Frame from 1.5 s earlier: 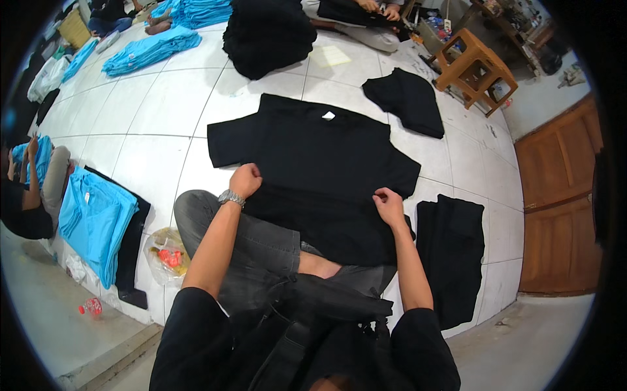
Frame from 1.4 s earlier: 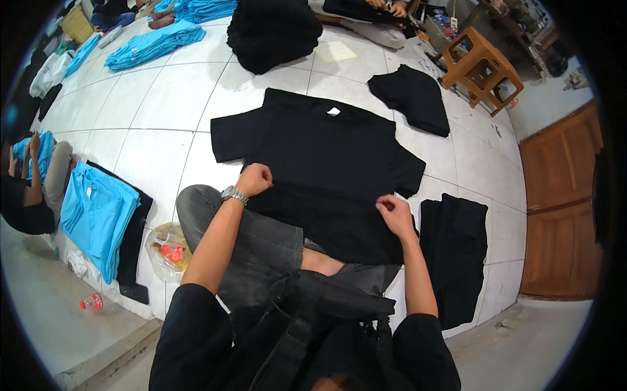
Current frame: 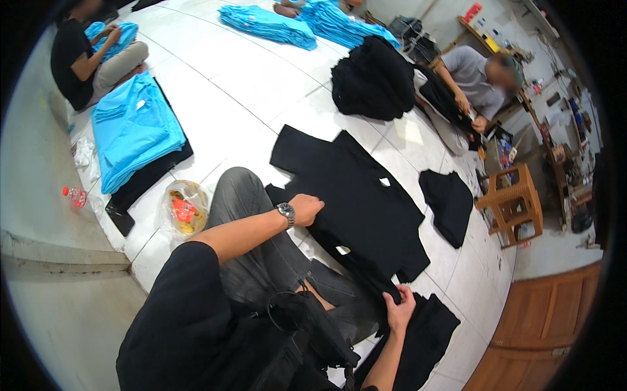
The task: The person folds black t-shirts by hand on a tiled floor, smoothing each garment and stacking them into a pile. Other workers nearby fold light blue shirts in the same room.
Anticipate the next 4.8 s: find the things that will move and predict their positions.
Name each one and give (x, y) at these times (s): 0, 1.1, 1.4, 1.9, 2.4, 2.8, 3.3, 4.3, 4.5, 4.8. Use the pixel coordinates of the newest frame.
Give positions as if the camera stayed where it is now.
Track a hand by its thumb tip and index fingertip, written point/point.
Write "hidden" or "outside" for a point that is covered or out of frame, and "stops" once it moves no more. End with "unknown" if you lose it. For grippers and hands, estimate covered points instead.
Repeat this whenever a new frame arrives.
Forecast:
black t-shirts layered together: (351, 215) (345, 218) (359, 210) (359, 207) (350, 212) (352, 210) (351, 205) (351, 205) (351, 205) (354, 198)
left hand: (309, 213)/(313, 209) (276, 209)/(275, 206) (291, 186)/(292, 185) (339, 141)/(335, 141) (348, 163)/(353, 158) (354, 168)/(359, 163) (355, 173)/(363, 168) (298, 197)/(306, 185) (303, 189)/(306, 186) (279, 129)/(280, 133)
right hand: (386, 293)/(394, 288) (415, 319)/(416, 312) (423, 307)/(426, 306) (424, 231)/(425, 232) (403, 219)/(404, 218) (397, 213)/(400, 209) (397, 212)/(400, 205) (363, 208)/(367, 194) (342, 191)/(345, 178) (334, 173)/(340, 162)

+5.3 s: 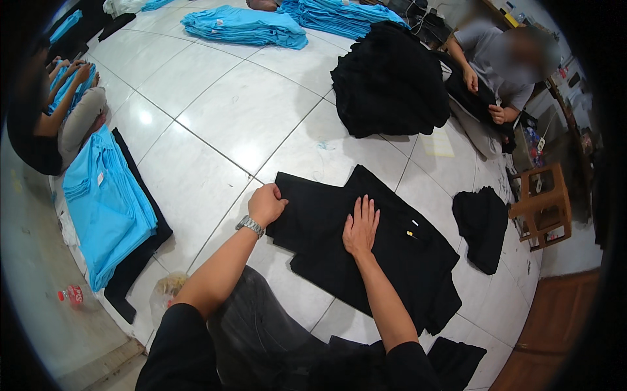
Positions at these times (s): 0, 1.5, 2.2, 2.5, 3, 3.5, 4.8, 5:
left hand: (285, 200)/(276, 199) (284, 220)/(292, 186) (287, 231)/(275, 175) (287, 208)/(282, 175) (298, 231)/(293, 180) (278, 238)/(280, 182) (285, 175)/(282, 174) (292, 167)/(289, 166)

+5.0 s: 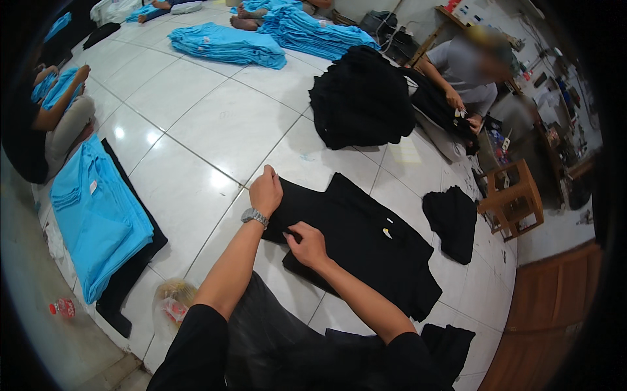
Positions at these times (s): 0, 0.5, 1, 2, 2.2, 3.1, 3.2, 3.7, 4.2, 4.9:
left hand: (278, 176)/(275, 176) (328, 218)/(331, 204) (329, 236)/(332, 216) (337, 241)/(338, 224) (340, 243)/(343, 228) (338, 246)/(341, 223) (336, 239)/(337, 216) (338, 246)/(344, 226) (344, 239)/(349, 223) (333, 242)/(337, 219)
right hand: (287, 235)/(292, 232) (337, 264)/(344, 266) (344, 263)/(350, 264) (339, 260)/(356, 242) (342, 264)/(356, 251) (333, 263)/(351, 248) (329, 266)/(354, 244) (327, 266)/(347, 242) (331, 269)/(345, 250) (327, 279)/(348, 240)

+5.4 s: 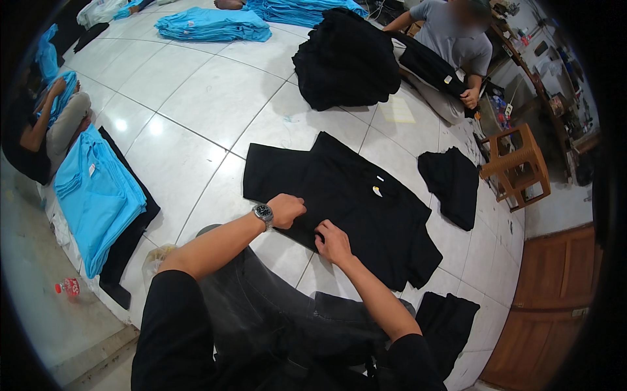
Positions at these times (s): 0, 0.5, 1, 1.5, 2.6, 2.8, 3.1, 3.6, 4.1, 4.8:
left hand: (290, 216)/(294, 215) (291, 215)/(294, 213) (296, 213)/(297, 211) (300, 215)/(299, 214) (301, 235)/(306, 230) (303, 239)/(307, 236) (325, 204)/(328, 198) (331, 204)/(336, 184) (325, 191)/(324, 171) (316, 230)/(322, 194)
right hand: (316, 238)/(316, 231) (313, 235)/(318, 226) (320, 228)/(322, 222) (322, 227)/(326, 228) (348, 205)/(352, 201) (348, 199)/(352, 197) (348, 201)/(350, 203) (349, 204)/(353, 205) (319, 228)/(344, 199) (317, 237)/(343, 198)

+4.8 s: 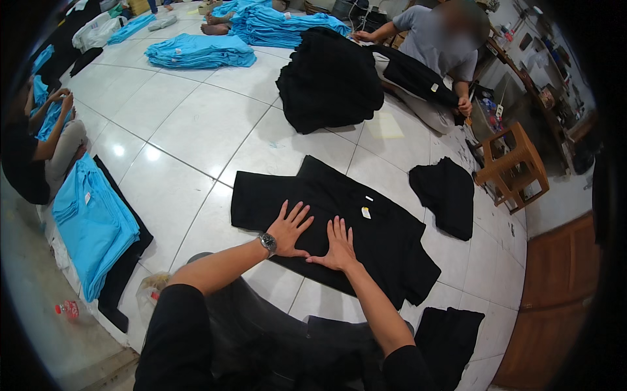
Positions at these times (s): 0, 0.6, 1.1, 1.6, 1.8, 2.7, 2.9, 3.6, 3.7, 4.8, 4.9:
black t-shirts layered together: (340, 228) (338, 227) (331, 227) (333, 223) (335, 224) (335, 226) (338, 228) (338, 228) (338, 228) (323, 226) (323, 227)
left hand: (307, 254)/(311, 218) (247, 177)/(241, 176) (245, 184)/(248, 178) (245, 177)/(244, 177) (245, 186)/(247, 182) (294, 173)/(295, 176) (305, 194)/(305, 189) (309, 250)/(316, 210) (307, 256)/(315, 211) (250, 175)/(249, 174) (249, 174)/(250, 174)
right hand: (308, 261)/(333, 220) (278, 245)/(277, 223) (254, 227)/(254, 219) (258, 225)/(257, 216) (259, 222)/(259, 215) (292, 232)/(293, 226) (312, 251)/(312, 251) (318, 243)/(334, 228) (313, 252)/(336, 221) (253, 225)/(253, 221) (252, 224)/(253, 221)

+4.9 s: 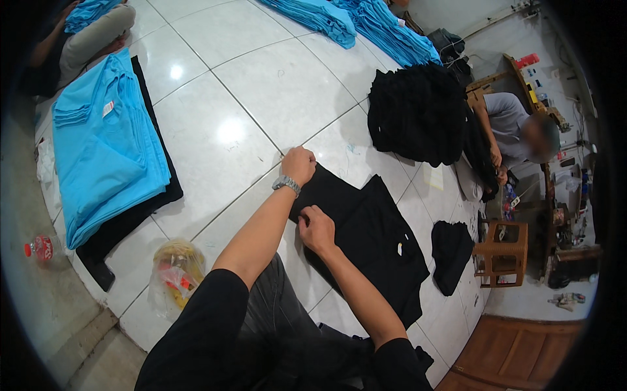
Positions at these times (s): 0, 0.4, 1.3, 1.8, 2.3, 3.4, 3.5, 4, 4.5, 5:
left hand: (312, 162)/(312, 162) (322, 153)/(319, 151) (351, 233)/(361, 213) (338, 254)/(350, 212) (352, 233)/(363, 205) (321, 162)/(314, 163) (322, 162)/(316, 162) (333, 154)/(327, 151) (383, 203)/(383, 199) (333, 240)/(322, 229)
right hand: (300, 218)/(303, 215) (308, 216)/(314, 212) (343, 261)/(344, 265) (340, 259)/(368, 241) (330, 265)/(360, 240) (304, 226)/(306, 222) (305, 226)/(308, 221) (311, 227)/(313, 216) (348, 257)/(361, 251) (342, 260)/(369, 245)

